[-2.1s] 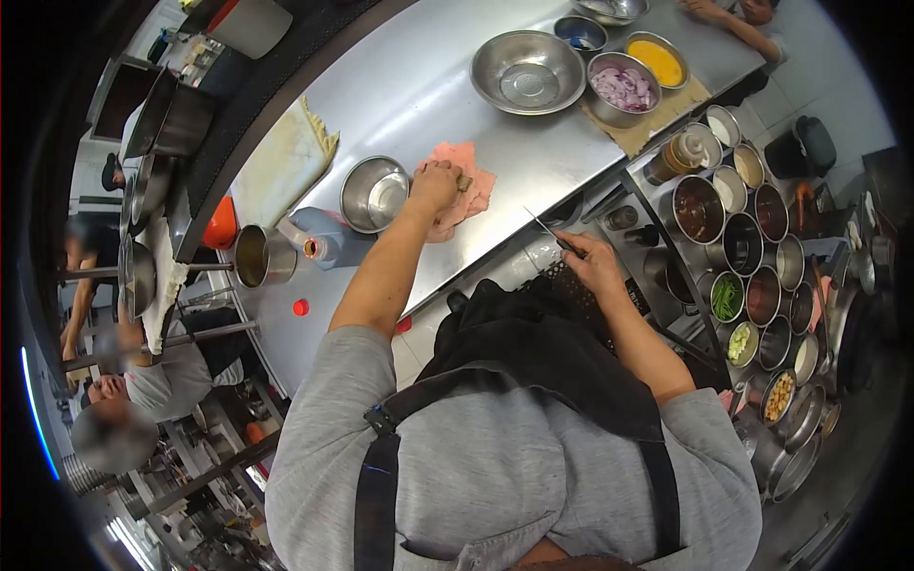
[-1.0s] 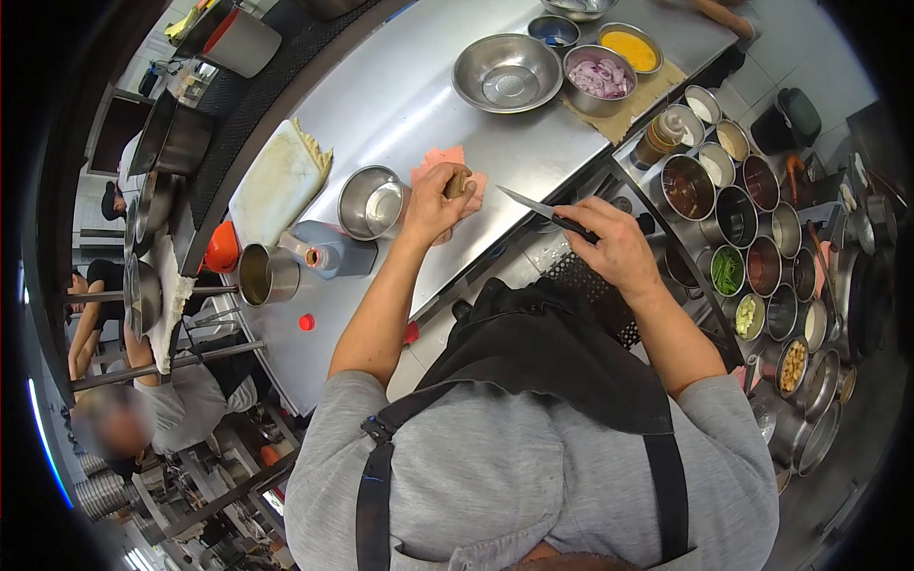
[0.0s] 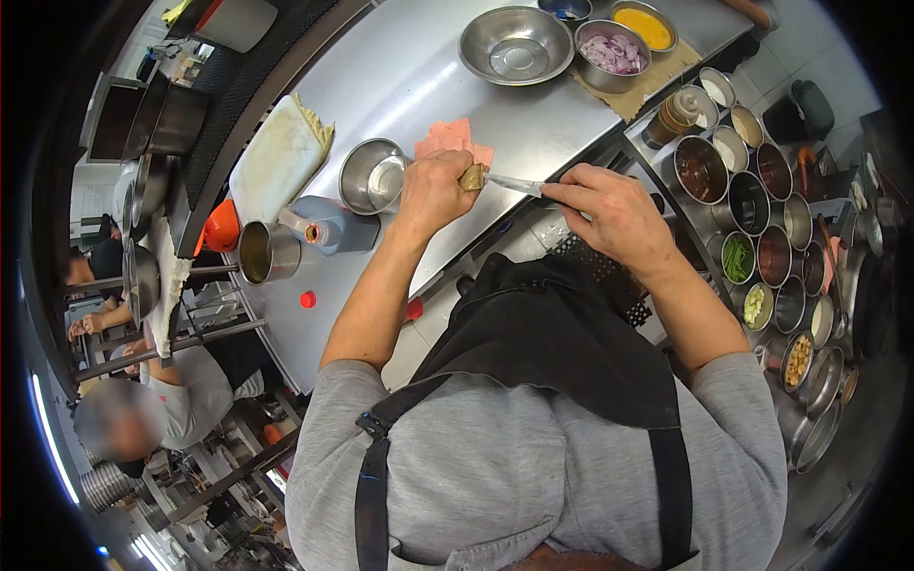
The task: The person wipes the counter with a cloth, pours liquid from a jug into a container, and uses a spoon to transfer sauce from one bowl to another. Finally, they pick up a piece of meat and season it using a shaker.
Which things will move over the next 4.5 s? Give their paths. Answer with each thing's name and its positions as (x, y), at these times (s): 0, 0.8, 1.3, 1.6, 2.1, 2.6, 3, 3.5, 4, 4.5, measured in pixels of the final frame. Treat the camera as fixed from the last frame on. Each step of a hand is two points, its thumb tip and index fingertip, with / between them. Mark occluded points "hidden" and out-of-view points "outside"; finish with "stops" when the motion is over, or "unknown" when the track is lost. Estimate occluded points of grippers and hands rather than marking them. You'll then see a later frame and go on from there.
black-handled knife: (534, 188) (533, 188) (626, 225) (608, 281) (571, 210) hidden hidden hidden hidden hidden
brown knife sheath: (471, 177) (503, 173) (617, 198) (607, 270) (570, 198) hidden hidden hidden hidden hidden
pink cloth: (453, 146) (453, 146) (477, 148) (495, 137) (473, 144) (460, 150) (454, 154) (438, 161) (430, 185) (430, 185)
left hand: (482, 174)/(462, 178) (486, 180)/(495, 141) (475, 204)/(472, 177) (493, 180)/(485, 151) (488, 179)/(481, 154) (483, 185)/(477, 159) (483, 184)/(475, 161) (479, 185)/(469, 161) (315, 270)/(323, 266) (278, 222)/(289, 217)
right hand: (569, 208)/(551, 191) (547, 202)/(548, 186) (631, 239)/(632, 235) (606, 286)/(608, 291) (566, 212)/(570, 219) (563, 227)/(566, 226) (557, 200)/(559, 199) (595, 235)/(595, 231) (524, 275)/(525, 268) (392, 216)/(386, 202)

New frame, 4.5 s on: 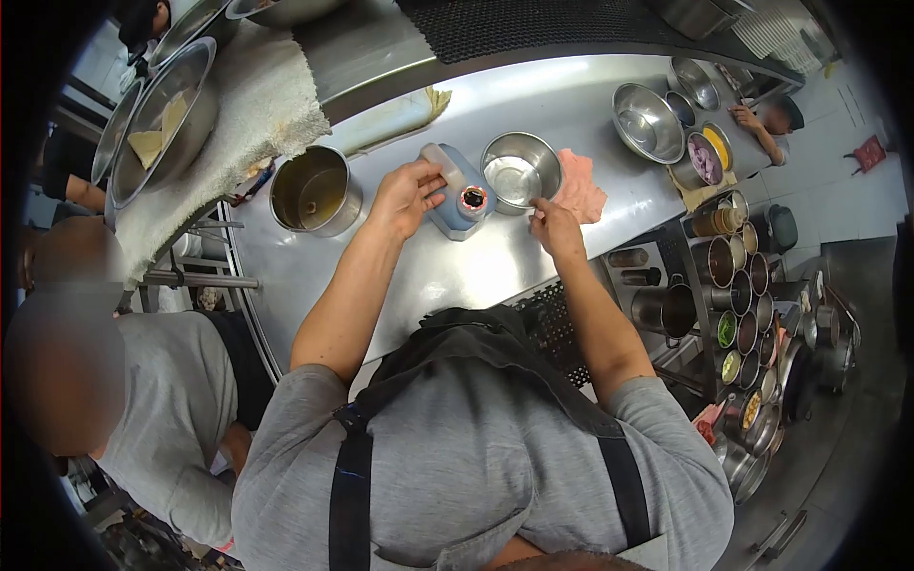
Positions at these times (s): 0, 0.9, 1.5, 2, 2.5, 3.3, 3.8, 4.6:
small steel pot: (520, 171) (580, 190) (473, 182) stops
plastic sauce jug with red label: (456, 193) (439, 225) (426, 252) (419, 251) (427, 255) (498, 273) (531, 247) (536, 208)
left hand: (434, 161)/(439, 163) (436, 194)/(414, 162) (423, 232)/(447, 192) (365, 236)/(367, 196) (404, 295)/(384, 235) (453, 300)/(471, 233) (487, 270)/(501, 224) (492, 227)/(516, 217)
right hand: (536, 218)/(534, 201) (620, 219)/(597, 218) (493, 234)/(493, 216) (453, 267)/(462, 221) (446, 263)/(447, 238) (496, 315)/(527, 258) (528, 247)/(556, 178) (500, 159)/(523, 140)

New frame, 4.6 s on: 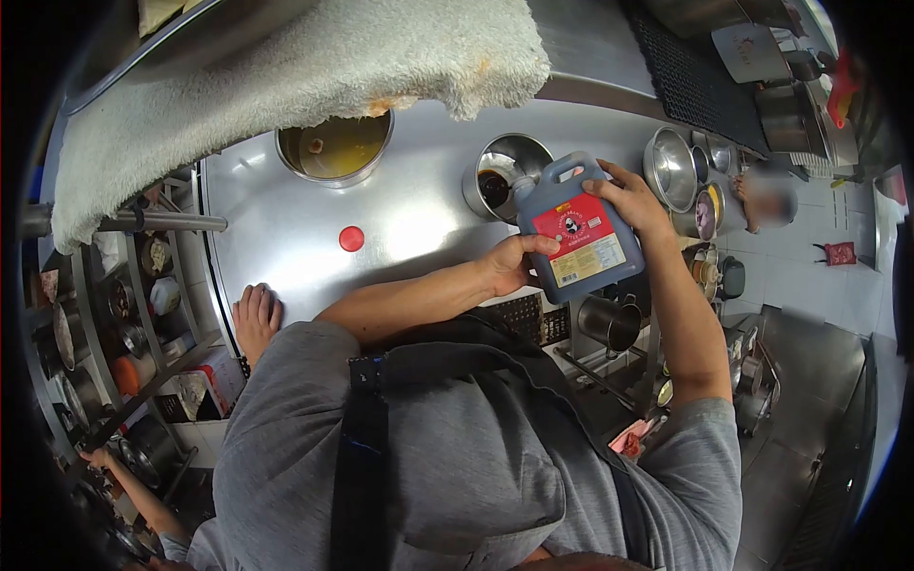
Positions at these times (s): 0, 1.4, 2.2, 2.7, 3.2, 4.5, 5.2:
plastic sauce jug with red label: (577, 228) (582, 227) (585, 235) (587, 235) (588, 234) (576, 251) (517, 291)
left hand: (554, 247)/(565, 236) (566, 240)/(575, 237) (569, 251)/(576, 244) (570, 252)/(579, 248) (570, 251)/(581, 249) (562, 291)/(537, 219) (488, 312)/(493, 246)
right hand: (589, 186)/(598, 164) (594, 184)/(599, 163) (596, 194)/(603, 169) (597, 196)/(607, 170) (596, 196)/(608, 169) (624, 240)/(622, 223) (548, 325)/(564, 324)

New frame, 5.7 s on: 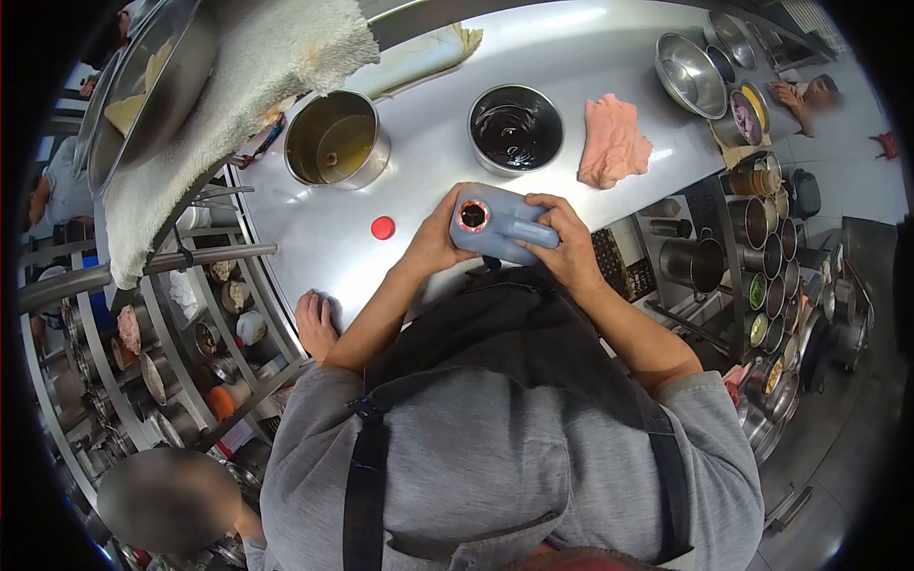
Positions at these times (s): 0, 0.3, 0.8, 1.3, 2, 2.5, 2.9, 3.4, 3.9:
pink cloth: (613, 143) (613, 143) (610, 148) (527, 194) (610, 189) (612, 166) stops
plastic sauce jug with red label: (503, 224) (479, 211) (463, 210) (467, 217) (467, 215) (465, 220) (470, 203) (495, 196) (503, 200)
red jug cap: (383, 227) (383, 227) (383, 227) (383, 227) (383, 227) (386, 197) (423, 197) (416, 139) (481, 166)
left hand: (481, 255)/(466, 184) (439, 211)/(422, 168) (465, 226)/(447, 216) (471, 229)/(453, 225) (363, 215)/(353, 197) (394, 206)/(375, 194) (437, 200)/(412, 195) (427, 159)/(413, 126) (481, 184)/(491, 152)
right hand: (524, 245)/(543, 233) (516, 271)/(519, 237) (585, 188)/(584, 178) (529, 191)/(524, 175) (656, 173)/(651, 164) (504, 253)/(494, 227) (453, 255)/(463, 214) (528, 209)/(526, 176) (538, 212)/(536, 178)

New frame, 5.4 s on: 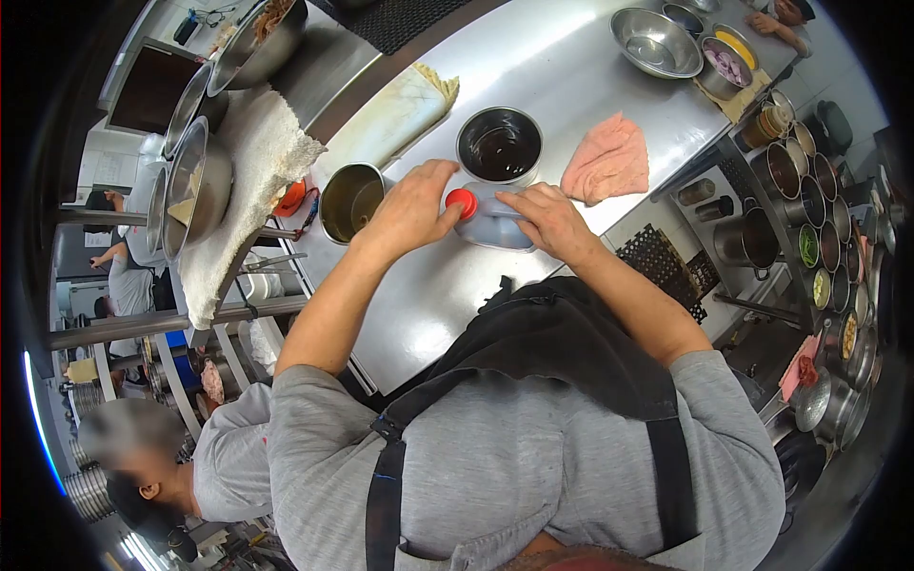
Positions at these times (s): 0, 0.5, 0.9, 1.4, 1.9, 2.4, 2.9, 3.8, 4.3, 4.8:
plastic sauce jug with red label: (493, 218) (501, 222) (492, 219) (494, 222) (501, 225) (493, 223) (471, 226) (659, 387) (558, 290) (529, 260)
red jug cap: (461, 203) (464, 202) (470, 205) (475, 208) (458, 203) (450, 202) (456, 214) (653, 365) (558, 278) (565, 262)
left hand: (463, 205)/(467, 179) (442, 222)/(450, 205) (462, 220)/(461, 203) (466, 221)/(473, 194) (472, 197)/(441, 204) (461, 200)/(438, 198) (469, 212)/(445, 215) (555, 267)/(547, 237) (554, 266)/(537, 232) (533, 281)/(507, 248)
right hand: (523, 220)/(502, 195) (523, 223)/(501, 193) (521, 224)/(504, 197) (524, 230)/(510, 203) (513, 226)/(512, 198) (505, 222)/(503, 203) (493, 232)/(487, 210) (652, 376)/(660, 376) (563, 295)/(568, 288) (520, 251)/(515, 249)

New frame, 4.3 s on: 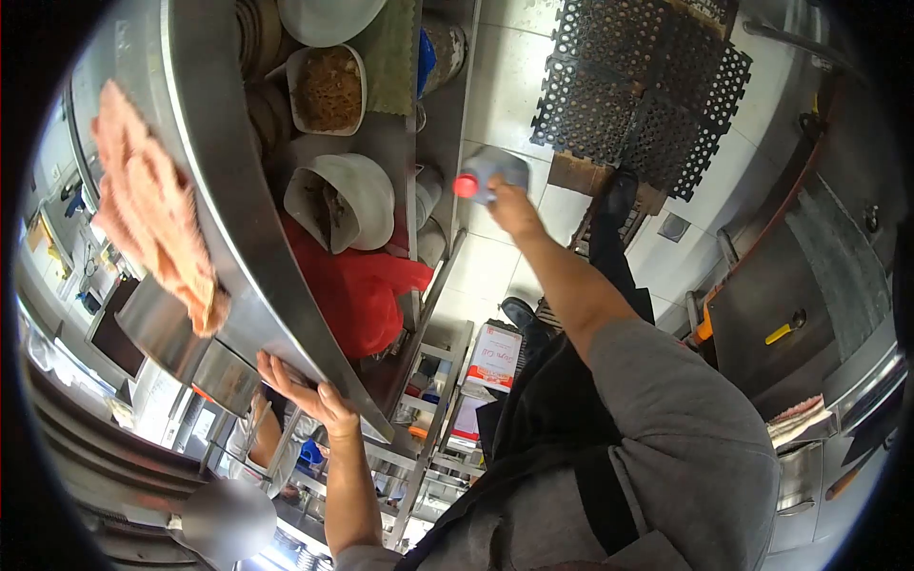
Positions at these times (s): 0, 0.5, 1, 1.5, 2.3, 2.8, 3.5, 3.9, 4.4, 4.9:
plastic sauce jug with red label: (494, 177) (437, 149) (444, 134) (457, 160) hidden hidden hidden hidden hidden hidden
red jug cap: (466, 186) (456, 154) (446, 123) (425, 165) hidden hidden hidden hidden hidden hidden
left hand: (321, 385)/(269, 359) (328, 408)/(281, 380) (324, 386)/(270, 359) (323, 386)/(268, 357) (323, 381)/(273, 366) (270, 378)/(257, 358) (176, 361)/(190, 335) unknown
right hand: (490, 203)/(491, 185) (402, 180)/(398, 177) (439, 152)/(457, 131) (438, 188)/(438, 163) (621, 281)/(622, 279) (871, 217)/(866, 184) (888, 285)/(880, 255) unknown

